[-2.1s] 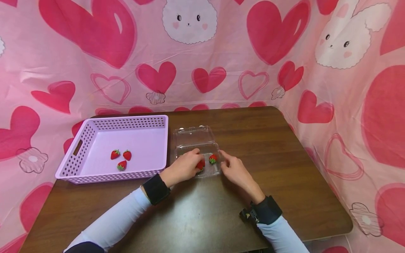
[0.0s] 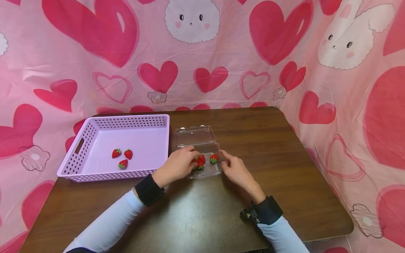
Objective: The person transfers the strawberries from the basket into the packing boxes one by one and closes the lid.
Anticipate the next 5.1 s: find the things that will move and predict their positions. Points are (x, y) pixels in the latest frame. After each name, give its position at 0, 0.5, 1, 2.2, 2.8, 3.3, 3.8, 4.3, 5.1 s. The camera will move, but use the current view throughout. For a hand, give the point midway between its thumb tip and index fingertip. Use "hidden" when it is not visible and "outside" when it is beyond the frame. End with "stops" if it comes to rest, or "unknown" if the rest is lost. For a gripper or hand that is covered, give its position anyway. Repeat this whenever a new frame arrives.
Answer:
left hand: (198, 161) (193, 156) (180, 150) (144, 152) (133, 158) (128, 161) (126, 163) stops

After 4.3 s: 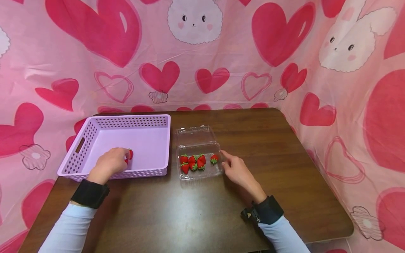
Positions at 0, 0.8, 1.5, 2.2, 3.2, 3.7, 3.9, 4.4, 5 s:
red strawberry: (126, 162) (126, 161) (129, 154) (133, 153) (141, 152) (146, 151) (148, 151) (154, 151) (162, 152)
left hand: (125, 165) (125, 165) (130, 160) (134, 156) (142, 152) (146, 153) (147, 152) (152, 155) (162, 155)

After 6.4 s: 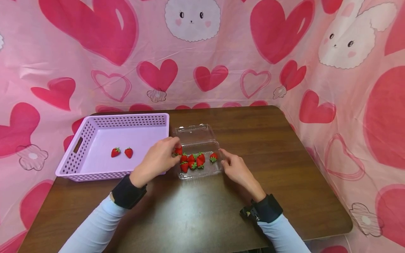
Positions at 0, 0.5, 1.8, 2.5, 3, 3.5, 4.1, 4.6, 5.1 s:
red strawberry: (178, 151) (184, 154) (201, 161) (207, 162) stops
left hand: (179, 154) (185, 158) (203, 165) (208, 166) (210, 167) (210, 167) (209, 165) (205, 160) (195, 153)

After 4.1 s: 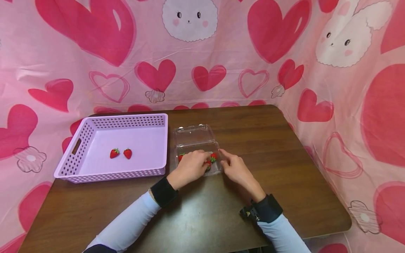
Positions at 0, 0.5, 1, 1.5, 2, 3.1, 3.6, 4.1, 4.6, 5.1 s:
left hand: (208, 165) (204, 160) (194, 153) (182, 147) (170, 141) (145, 141) (139, 142) (132, 143) (128, 147) (128, 148)

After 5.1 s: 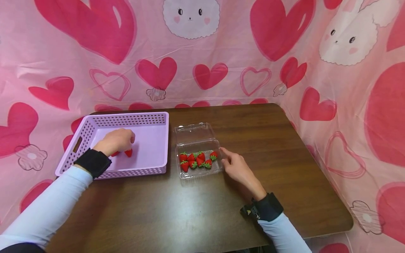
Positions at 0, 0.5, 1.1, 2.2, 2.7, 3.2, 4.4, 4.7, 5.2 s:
red strawberry: (128, 153) (128, 153) (128, 153) hidden hidden (131, 151) (142, 147) (145, 146) (148, 145)

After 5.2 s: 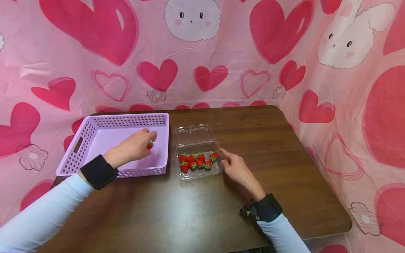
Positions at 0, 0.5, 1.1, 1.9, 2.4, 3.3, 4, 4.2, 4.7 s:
red strawberry: (149, 145) (154, 144) (161, 147) (171, 154) (177, 159) (185, 165) (189, 168) (190, 169) (190, 172)
left hand: (150, 147) (155, 146) (164, 149) (175, 156) (181, 160) (188, 166) (191, 171) (191, 172) (188, 172)

